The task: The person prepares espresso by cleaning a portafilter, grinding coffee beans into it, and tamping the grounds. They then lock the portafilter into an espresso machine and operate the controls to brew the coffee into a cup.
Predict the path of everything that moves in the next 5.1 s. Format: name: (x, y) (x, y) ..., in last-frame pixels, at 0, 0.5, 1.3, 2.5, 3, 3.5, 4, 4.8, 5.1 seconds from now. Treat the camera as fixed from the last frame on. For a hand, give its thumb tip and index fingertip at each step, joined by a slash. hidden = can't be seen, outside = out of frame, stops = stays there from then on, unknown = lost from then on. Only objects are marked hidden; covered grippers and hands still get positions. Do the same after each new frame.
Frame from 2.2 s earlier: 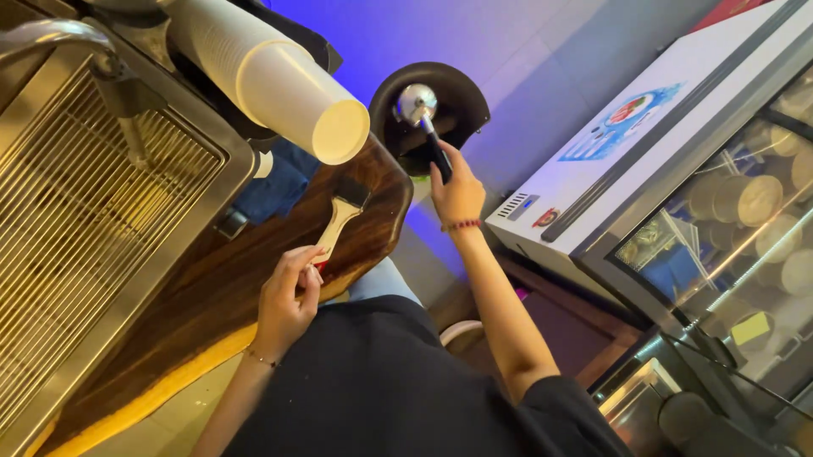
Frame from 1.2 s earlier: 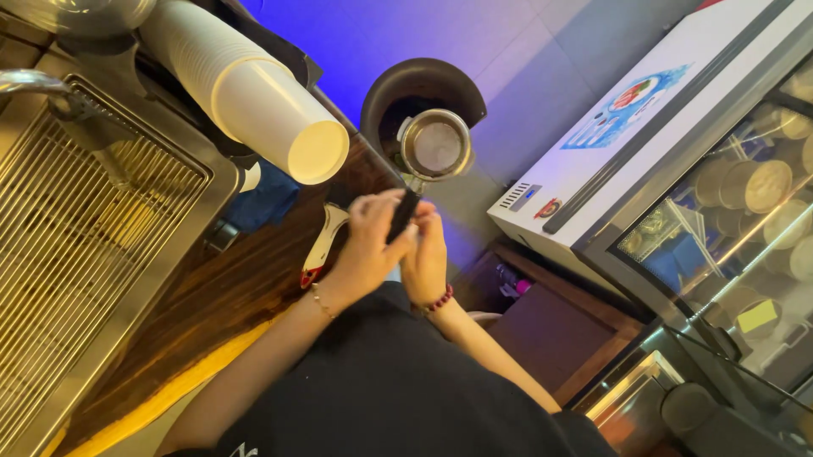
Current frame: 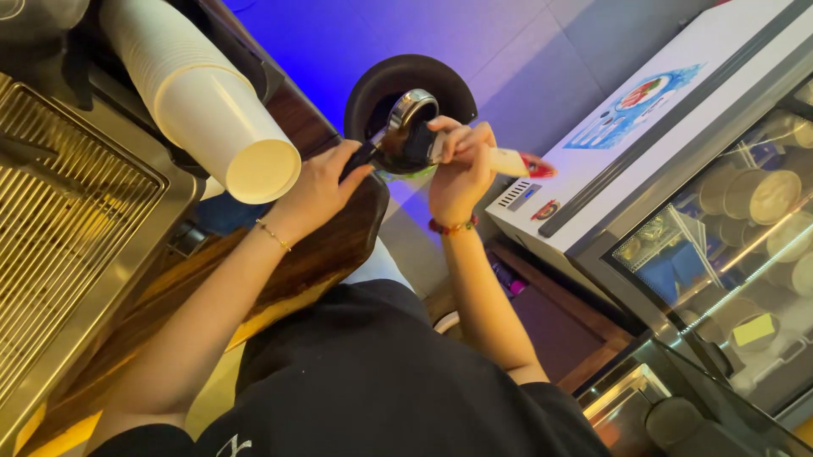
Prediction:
steel portafilter with black handle: (387, 137) (368, 106) (366, 118) (367, 120) (372, 120) (375, 165) (264, 349) outside outside
cleaning brush with cream and red handle: (476, 155) (459, 132) (436, 125) (455, 137) (455, 140) (435, 204) (315, 302) (288, 261) (288, 261)
left hand: (369, 168)/(360, 149) (361, 137)/(339, 135) (358, 143)/(344, 154) (358, 151)/(341, 145) (359, 155)/(343, 145) (360, 198)/(346, 187) (260, 398)/(268, 372) outside outside
right hand: (476, 141)/(466, 150) (451, 131)/(441, 127) (429, 131)/(424, 128) (451, 135)/(453, 135) (448, 137)/(448, 144) (426, 193)/(428, 200) (323, 280)/(311, 265) outside outside

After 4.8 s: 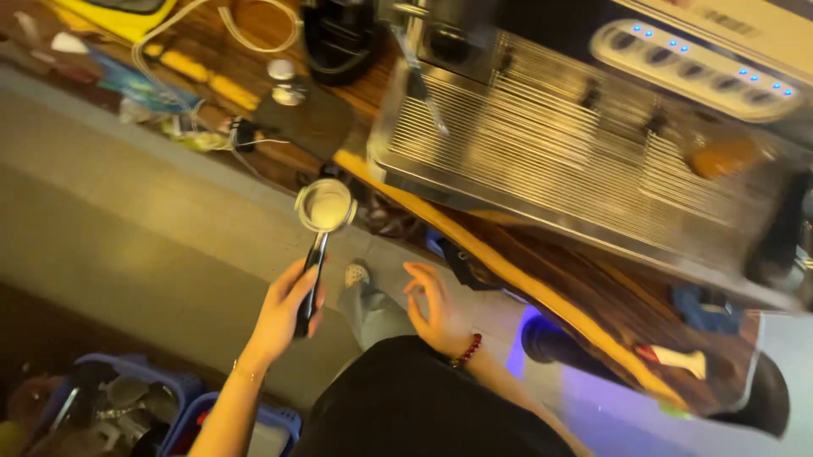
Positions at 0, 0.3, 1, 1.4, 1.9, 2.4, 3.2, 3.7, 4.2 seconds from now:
steel portafilter with black handle: (321, 236) (297, 89) (328, 16) (329, 13) (337, 23) (330, 17) (332, 18) stops
left hand: (313, 270)/(327, 262) (288, 120)/(288, 129) (312, 35)/(309, 47) (306, 30)/(309, 45) (314, 44)/(319, 53) (314, 38)/(326, 62) stops
right hand: (409, 299)/(407, 265) (327, 236)/(319, 197) outside outside (288, 91)/(312, 72) (292, 99)/(328, 80) (279, 92)/(317, 72) (281, 93)/(319, 74) (282, 89)/(313, 77)

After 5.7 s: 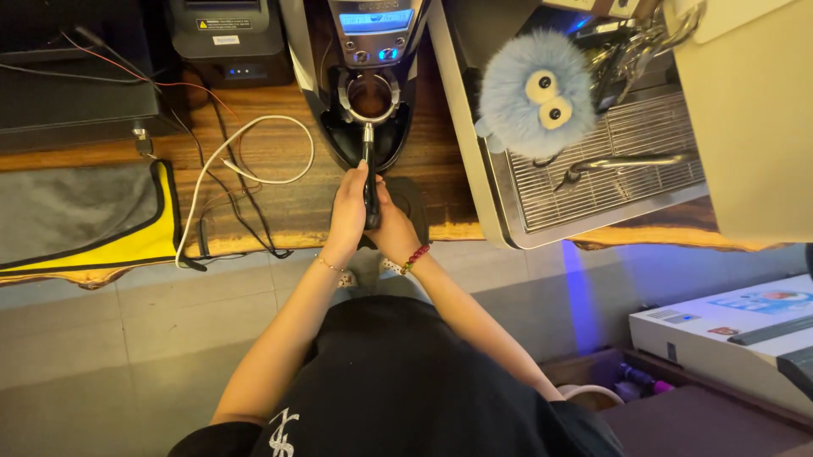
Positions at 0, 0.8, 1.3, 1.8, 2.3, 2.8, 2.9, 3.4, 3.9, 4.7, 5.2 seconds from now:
shiny metal coffee tamper: hidden hidden hidden (369, 220) (367, 221) (368, 222) (367, 222) (366, 222) (366, 221) (385, 213) (389, 222)
right hand: (360, 230)/(380, 172) (356, 225)/(370, 172) (356, 224)/(370, 177) (356, 226)/(368, 182) (353, 228)/(367, 184) (354, 227)/(368, 184) (354, 228)/(368, 183) (353, 229)/(367, 184) (352, 226)/(367, 178) (373, 227)/(382, 195) (387, 186)/(383, 201)

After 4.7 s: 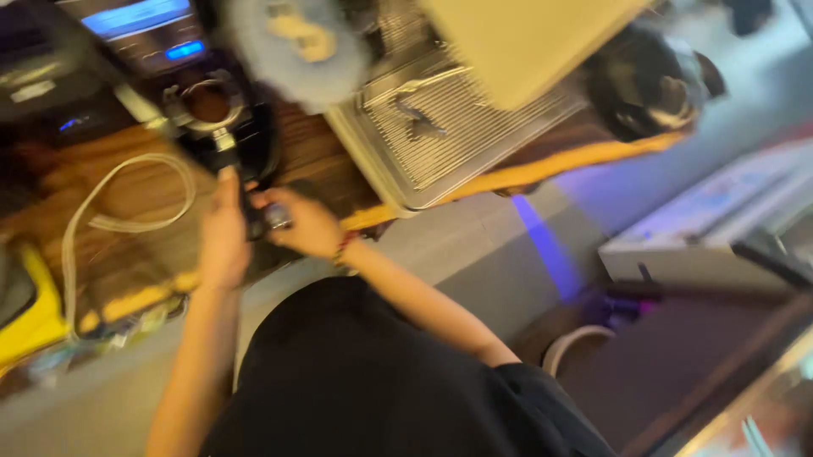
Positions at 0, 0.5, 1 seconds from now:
right hand: (267, 235)/(267, 201) (263, 188)/(270, 206) (271, 197)/(276, 220)

